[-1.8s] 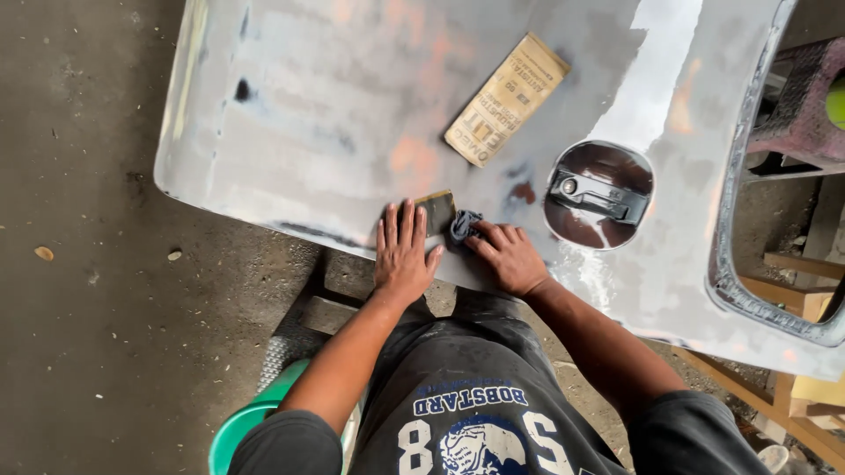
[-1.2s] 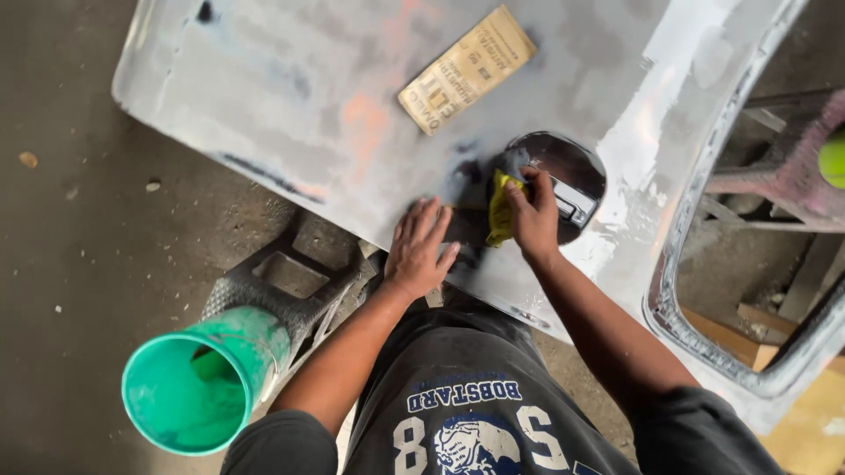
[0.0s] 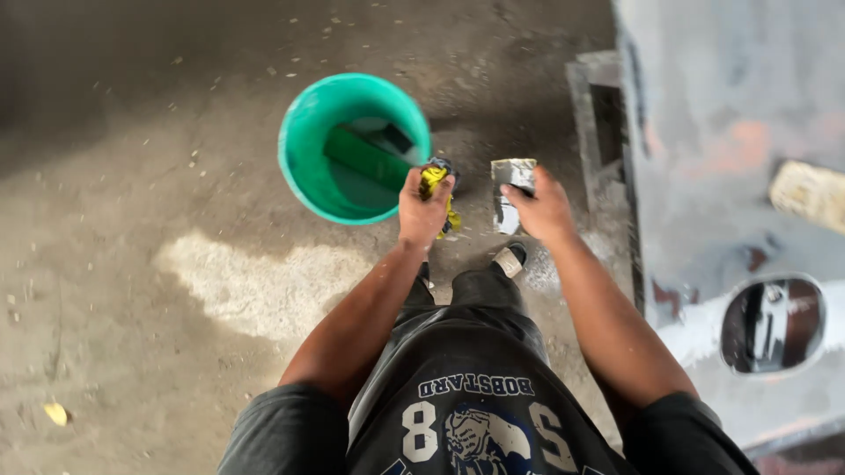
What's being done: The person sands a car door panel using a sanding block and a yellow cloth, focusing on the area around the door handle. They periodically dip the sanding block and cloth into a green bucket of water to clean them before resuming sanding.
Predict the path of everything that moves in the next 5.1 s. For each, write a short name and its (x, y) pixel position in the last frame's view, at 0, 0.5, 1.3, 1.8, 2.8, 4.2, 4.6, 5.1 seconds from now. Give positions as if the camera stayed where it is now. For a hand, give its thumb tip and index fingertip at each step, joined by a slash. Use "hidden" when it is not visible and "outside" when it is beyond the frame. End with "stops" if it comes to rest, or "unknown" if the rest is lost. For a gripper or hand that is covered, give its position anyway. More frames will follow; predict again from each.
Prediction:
yellow and grey cloth: (437, 187) (305, 201) (339, 167) (336, 158) (360, 173) (445, 141) (701, 236) (711, 291)
long green sanding block with sandpaper: (367, 158) (367, 158) (405, 161) (378, 132) (371, 160) (472, 173) (726, 317) (725, 373)
small dark sanding block: (512, 194) (349, 183) hidden hidden hidden hidden hidden hidden
left hand: (453, 179)/(442, 173) (305, 193)/(290, 190) (353, 179)/(329, 159) (346, 173)/(319, 157) (361, 155)/(351, 156) (465, 131)/(453, 144) (739, 244)/(716, 231) (694, 327)/(726, 315)
right hand: (503, 190)/(521, 185) (365, 173)/(382, 150) (427, 172)/(427, 168) (370, 137)/(375, 107) (365, 146)/(359, 154) (467, 161)/(470, 163) (710, 305)/(738, 312) (697, 373)/(732, 373)

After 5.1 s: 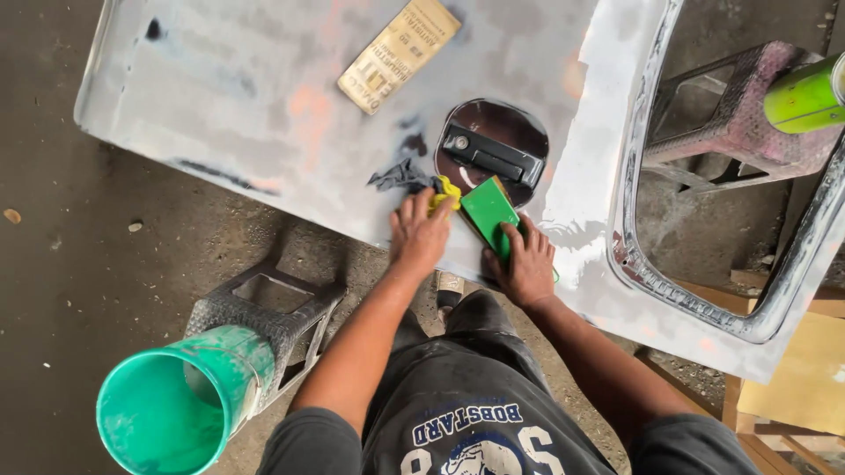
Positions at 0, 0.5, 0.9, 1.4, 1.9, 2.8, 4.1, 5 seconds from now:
yellow and grey cloth: (433, 189) (410, 181) (377, 173) (351, 173) (250, 86) (152, 13) outside outside
long green sanding block with sandpaper: (503, 227) (492, 224) (427, 196) (394, 172) (310, 99) (300, 133) (169, 14) outside
tan printed sandpaper sheet: (399, 54) (399, 54) (414, 52) (502, 126) (502, 126) (502, 126) hidden hidden
left hand: (450, 228)/(451, 196) (408, 165)/(401, 134) (401, 101)/(407, 89) (346, 177)/(354, 136) (269, 132)/(263, 99) (117, 39)/(134, 23) outside outside
right hand: (488, 253)/(505, 223) (477, 251)/(492, 220) (407, 219)/(427, 189) (370, 198)/(393, 163) (313, 130)/(302, 81) (279, 130)/(309, 134) outside/(179, 21) outside

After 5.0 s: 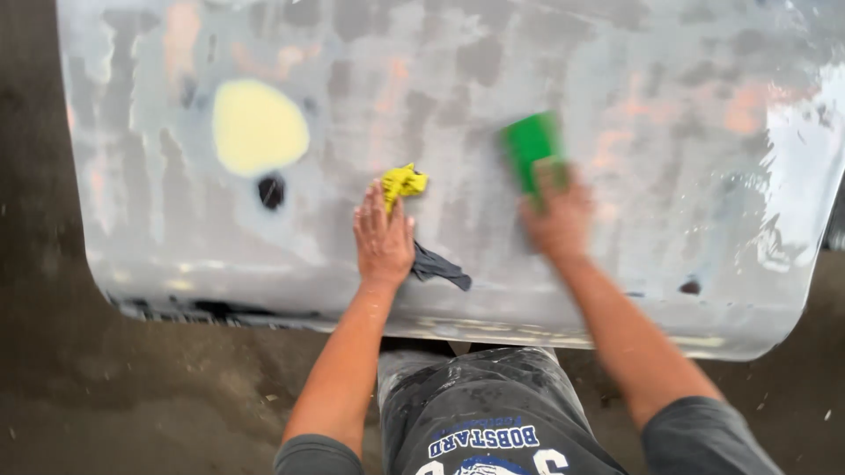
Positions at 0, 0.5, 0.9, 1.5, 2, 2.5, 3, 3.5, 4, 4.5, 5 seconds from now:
yellow and grey cloth: (403, 193) (320, 114) (362, 102) (373, 96) (368, 95) (369, 95) (364, 100) (369, 98) (369, 97) (358, 91) (361, 95)
long green sanding block with sandpaper: (541, 169) (376, 128) (592, 129) (564, 52) (666, 131) (576, 93) (404, 78) (601, 109) (682, 232) (458, 98) (387, 46)
left hand: (414, 223)/(402, 196) (354, 158)/(333, 121) (384, 147)/(365, 107) (393, 146)/(380, 105) (392, 146)/(379, 104) (388, 146)/(375, 105) (387, 146)/(372, 107) (391, 148)/(376, 109) (390, 150)/(376, 106) (384, 143)/(366, 105) (385, 142)/(368, 103)
right hand: (525, 205)/(542, 162) (371, 170)/(379, 121) (548, 134)/(598, 117) (524, 83)/(564, 46) (637, 131)/(690, 125) (541, 123)/(582, 99) (409, 123)/(406, 67) (557, 134)/(606, 102) (645, 235)/(696, 223) (451, 145)/(455, 93) (404, 86)/(394, 26)

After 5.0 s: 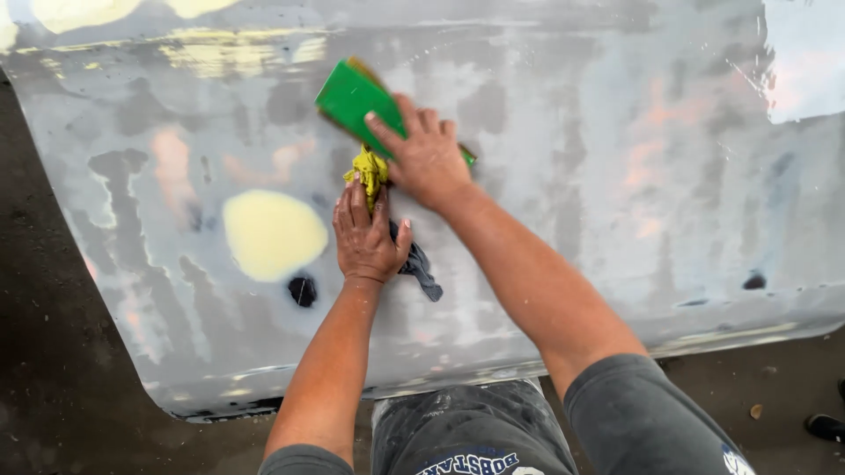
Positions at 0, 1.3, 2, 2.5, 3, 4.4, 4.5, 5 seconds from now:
yellow and grey cloth: (370, 177) (353, 180) (145, 233) (149, 232) (145, 236) (121, 335) (119, 328) (106, 331)
long green sanding block with sandpaper: (384, 121) (421, 106) (374, 114) (431, 224) (301, 249) (210, 266) (274, 247) (266, 328)
left hand: (404, 217)/(378, 181) (381, 224)/(358, 190) (181, 270)/(154, 241) (176, 276)/(157, 241) (175, 280)/(154, 246) (136, 369)/(124, 342) (131, 362)/(125, 336) (102, 378)/(108, 335)
right hand: (411, 155)/(387, 100) (418, 159)/(418, 104) (358, 147)/(381, 121) (406, 234)/(441, 214) (304, 296)/(299, 256) (221, 304)/(206, 265) (249, 261)/(257, 229) (244, 325)/(277, 320)

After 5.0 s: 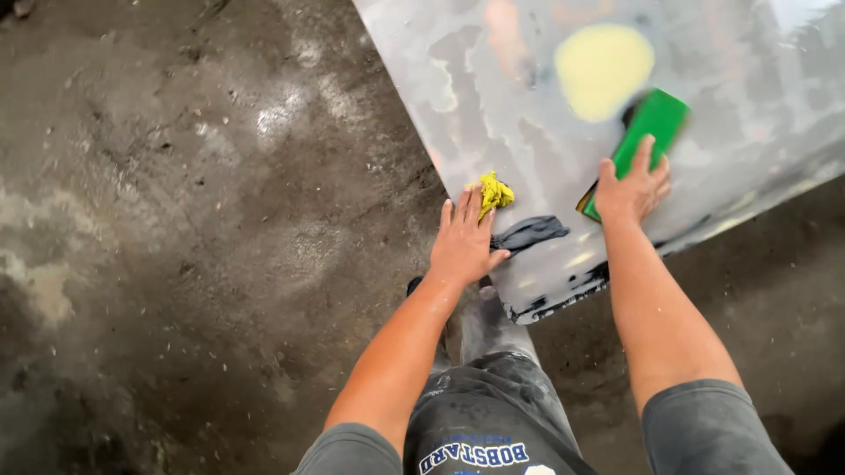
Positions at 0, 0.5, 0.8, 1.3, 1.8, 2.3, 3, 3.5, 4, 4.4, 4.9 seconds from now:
yellow and grey cloth: (494, 198) (472, 119) (439, 8) outside outside outside outside outside outside outside outside
long green sanding block with sandpaper: (638, 152) (579, 117) outside outside outside outside (587, 14) (552, 188) (557, 88) outside outside
left hand: (502, 247)/(491, 206) (461, 168)/(465, 139) (435, 76)/(431, 49) (412, 23)/outside outside outside outside outside (477, 22)/(494, 16) outside outside
right hand: (605, 165)/(650, 137) (558, 152)/(579, 107) (546, 17)/outside outside outside (502, 5)/outside (546, 19)/(597, 1) (525, 174)/(572, 184) (529, 87)/(581, 80) outside (466, 14)/outside

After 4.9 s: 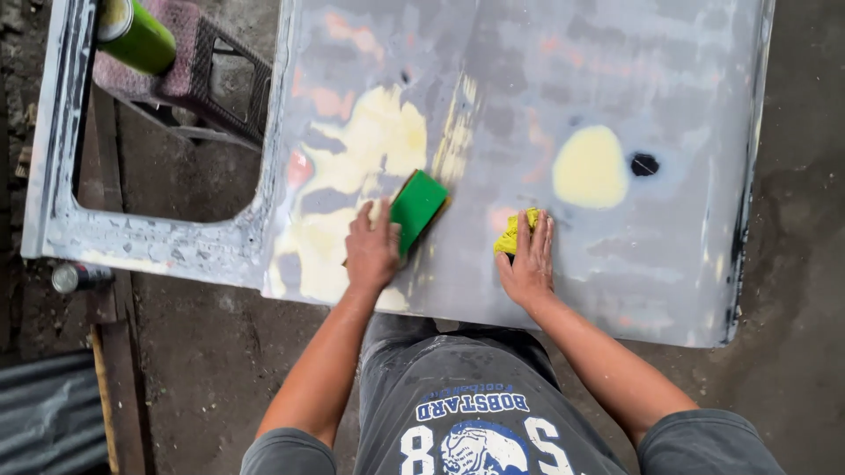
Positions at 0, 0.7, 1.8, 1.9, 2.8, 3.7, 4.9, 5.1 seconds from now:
yellow and grey cloth: (519, 231) (457, 210) (365, 171) (392, 151) (495, 118) stops
long green sanding block with sandpaper: (401, 224) (377, 136) (326, 122) (327, 124) (392, 167) (431, 124) (425, 126) (440, 12)
left hand: (401, 230)/(388, 200) (383, 162)/(386, 127) (341, 146)/(328, 109) (342, 147)/(328, 110) (386, 192)/(400, 160) (422, 151)/(438, 114) (429, 149)/(436, 112) (445, 50)/(448, 5)
right hand: (499, 254)/(527, 211) (445, 231)/(462, 194) (384, 201)/(367, 177) (417, 177)/(401, 156) (480, 148)/(500, 124) stops

